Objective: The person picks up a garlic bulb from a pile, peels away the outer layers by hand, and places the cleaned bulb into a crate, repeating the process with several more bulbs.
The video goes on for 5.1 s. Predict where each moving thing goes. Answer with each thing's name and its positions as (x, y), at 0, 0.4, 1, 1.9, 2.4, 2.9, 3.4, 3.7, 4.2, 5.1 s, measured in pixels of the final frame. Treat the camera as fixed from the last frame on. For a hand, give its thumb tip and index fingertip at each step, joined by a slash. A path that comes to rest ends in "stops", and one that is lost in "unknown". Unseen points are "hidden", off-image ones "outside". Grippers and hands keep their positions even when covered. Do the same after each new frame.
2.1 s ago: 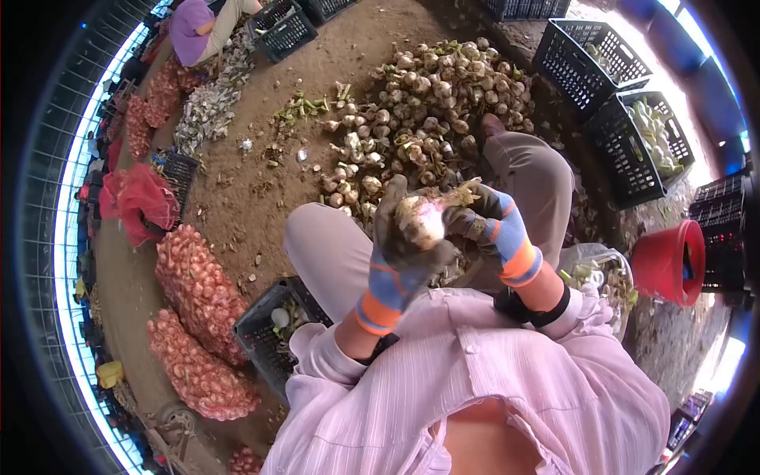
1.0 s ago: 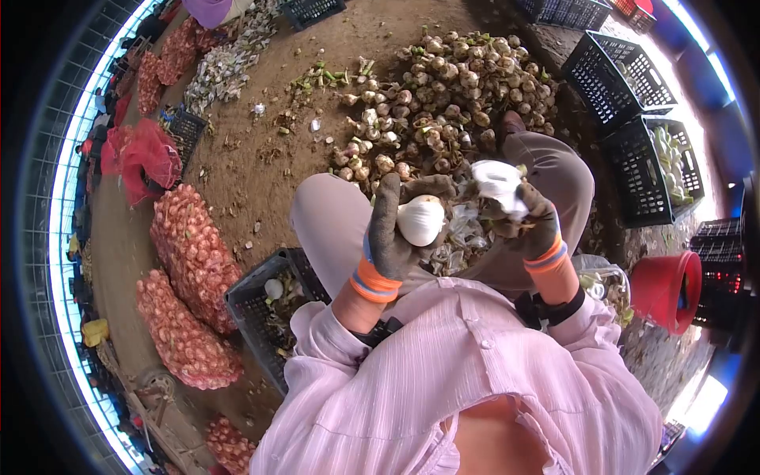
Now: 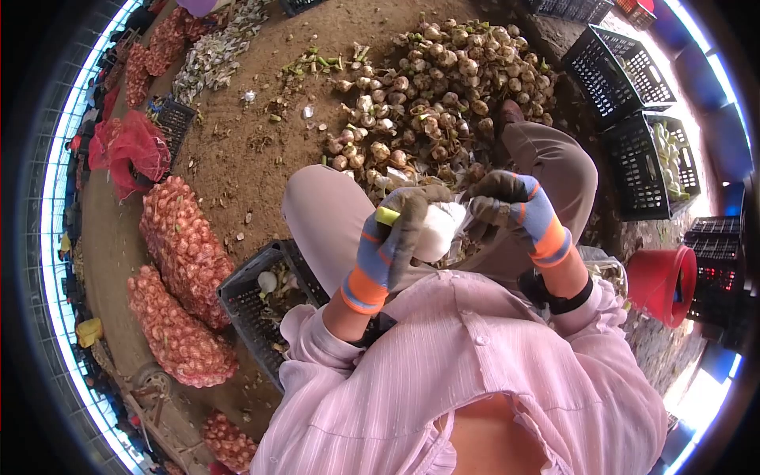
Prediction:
garlic bulb: (432, 230) (424, 220) (395, 193) hidden hidden hidden hidden hidden hidden hidden
garlic bulb: (398, 158) (398, 158) (398, 158) (398, 158) (395, 155) (393, 137) (435, 203) (460, 211) (474, 200) (400, 215)
left hand: (421, 201)/(438, 192) (409, 195)/(427, 182) (366, 169)/(391, 129) (468, 156)/(469, 146) (419, 137)/(417, 118) (426, 168)/(391, 105) (449, 200)/(446, 183) (451, 198)/(462, 187) (430, 190)/(417, 177) (336, 168)/(430, 182)
right hand: (477, 204)/(469, 201) (469, 205)/(474, 207) (471, 202)/(458, 205) (472, 103)/(465, 105) (395, 154)/(393, 144) (441, 143)/(424, 140) (470, 207)/(462, 199) (491, 206)/(477, 189) (498, 206)/(503, 184) (535, 175)/(512, 183)

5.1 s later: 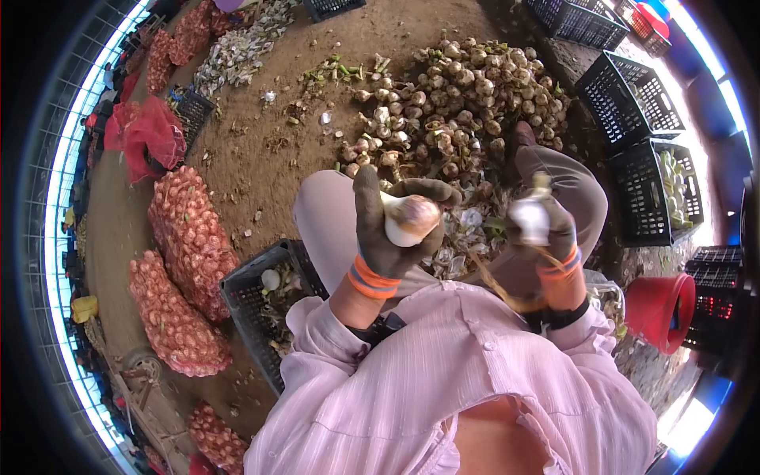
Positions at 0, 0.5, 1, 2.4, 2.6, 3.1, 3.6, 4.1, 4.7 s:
garlic bulb: (411, 220) (429, 235) (425, 236) (527, 192) hidden hidden hidden hidden hidden
garlic bulb: (388, 158) (388, 158) (388, 158) (388, 158) (388, 158) (388, 158) (389, 135) (436, 175) (461, 219)
left hand: (355, 172)/(441, 192) (413, 220)/(448, 199) (411, 218)/(431, 196) (488, 217)/(497, 200) (495, 229)/(498, 203) (450, 146)/(448, 135) (410, 115)/(406, 106) (461, 205)/(431, 135) (443, 181)/(480, 209)
right hand: (539, 194)/(517, 200) (461, 222)/(448, 222) (488, 212)/(484, 202) (529, 200)/(514, 190) (671, 162)/(648, 148) (411, 162)/(404, 149) (391, 127)/(390, 128) (460, 156)/(448, 155) (503, 201)/(508, 174)

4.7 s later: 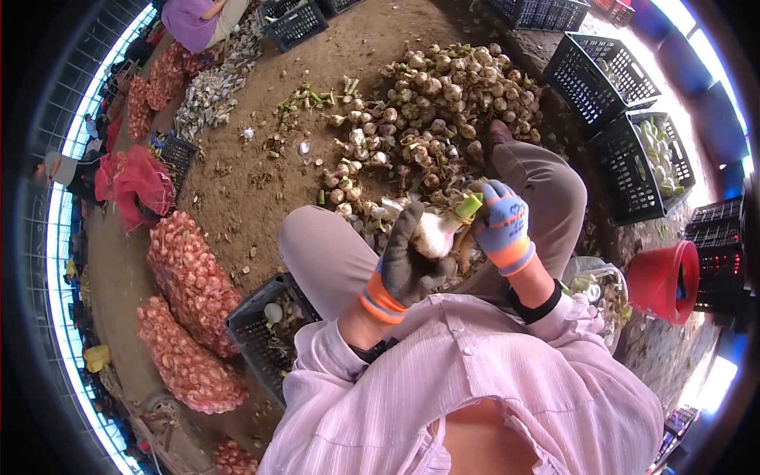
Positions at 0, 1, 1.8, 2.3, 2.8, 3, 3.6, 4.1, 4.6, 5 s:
garlic bulb: (433, 235) (390, 232) (412, 244) (414, 241) (413, 256) (409, 259) (409, 244) (415, 245) (422, 254) (421, 251)
left hand: (407, 203)/(447, 224) (349, 204)/(387, 197) (400, 235)/(404, 215) (404, 226)/(403, 219) (385, 235)/(415, 217) (383, 235)/(413, 221) (388, 220)/(412, 217) (401, 224)/(411, 216) (414, 234)/(419, 213) (405, 230)/(418, 211)
right hand: (475, 209)/(475, 183) (499, 217)/(486, 197) (426, 240)/(424, 233) (439, 233)/(434, 235) (440, 240)/(432, 223) (441, 247)/(430, 239) (433, 238)/(430, 231) (427, 265)/(428, 245) (433, 244)/(423, 229) (436, 261)/(438, 250)

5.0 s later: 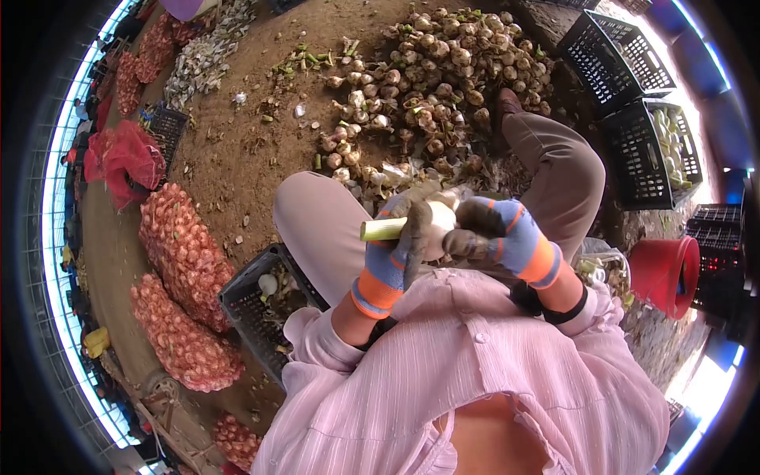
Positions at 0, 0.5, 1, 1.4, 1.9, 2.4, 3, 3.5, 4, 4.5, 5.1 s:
garlic bulb: (435, 228) (432, 228) (414, 217) (421, 185) hidden hidden hidden hidden hidden hidden hidden
garlic bulb: hidden hidden hidden hidden hidden hidden (357, 99) (434, 189) (467, 218) (447, 206) (463, 190)
left hand: (419, 205)/(433, 183) (426, 211)/(434, 173) (389, 192)/(426, 158) (397, 156)/(423, 150) (481, 169)/(472, 151) (404, 116)/(403, 106) (369, 118)/(338, 74) (457, 214)/(432, 149) (444, 212)/(460, 192) (442, 193)/(442, 168) (461, 207)/(446, 163)
right hand: (453, 242)/(455, 229) (454, 227)/(451, 215) (449, 234)/(446, 202) (465, 205)/(473, 153) (652, 102)/(619, 79) (386, 136)/(393, 125) (374, 99)/(373, 91) (453, 162)/(447, 159) (519, 222)/(500, 200) (477, 202)/(479, 182) (482, 210)/(489, 195)

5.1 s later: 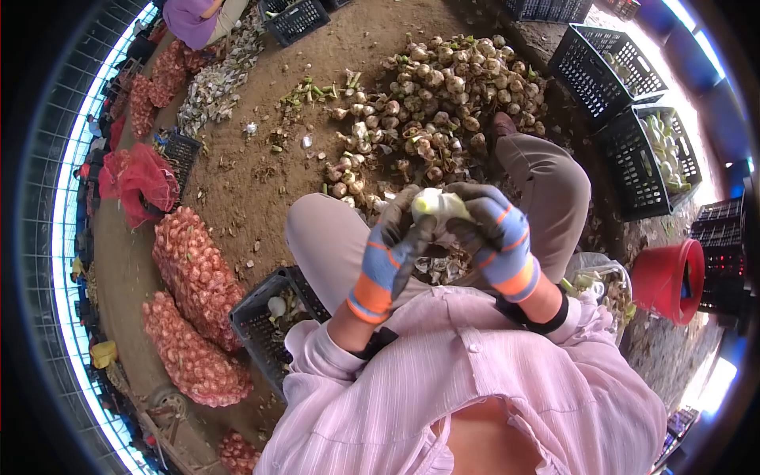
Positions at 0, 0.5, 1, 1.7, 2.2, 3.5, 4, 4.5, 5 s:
garlic bulb: (437, 211) (408, 236) (412, 231) (387, 223) (391, 214) hidden hidden hidden hidden
garlic bulb: hidden hidden hidden hidden hidden hidden (372, 134) (403, 218) (419, 240)
left hand: (434, 226)/(425, 189) (396, 218)/(416, 194) (396, 220)/(407, 209) (366, 212)/(378, 178) (370, 203)/(385, 161) (389, 139)/(380, 123) (390, 162)/(349, 128) (433, 233)/(404, 194) (414, 232)/(435, 221)
right hand: (454, 228)/(459, 214) (459, 233)/(451, 208) (432, 245)/(434, 231) (458, 201)/(453, 199) (460, 212)/(457, 204) (366, 200)/(362, 198) (375, 129)/(378, 123) (429, 203)/(421, 200) (452, 228)/(451, 209)

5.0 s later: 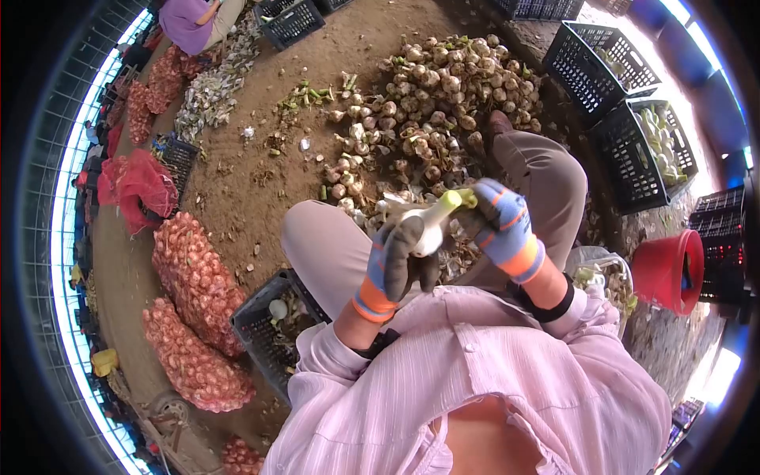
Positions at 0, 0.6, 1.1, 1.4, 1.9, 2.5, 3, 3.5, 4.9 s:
garlic bulb: (422, 233) (392, 232) (390, 229) (393, 228) (392, 214) (419, 203) hidden hidden hidden
garlic bulb: hidden hidden hidden hidden hidden hidden hidden (351, 188) (438, 227)
left hand: (417, 224)/(437, 214) (355, 211)/(405, 205) (371, 208)/(395, 199) (358, 203)/(401, 194) (362, 198)/(386, 175) (402, 185)/(422, 179) (443, 159)/(449, 156) (369, 124)/(371, 118) (434, 201)/(439, 182)
right hand: (454, 220)/(453, 202) (471, 197)/(462, 183) (426, 221)/(432, 215) (415, 230)/(417, 221) (437, 211)/(435, 195) (424, 221)/(420, 176) (498, 83)/(494, 80) (361, 189)/(352, 185) (454, 200)/(450, 202)

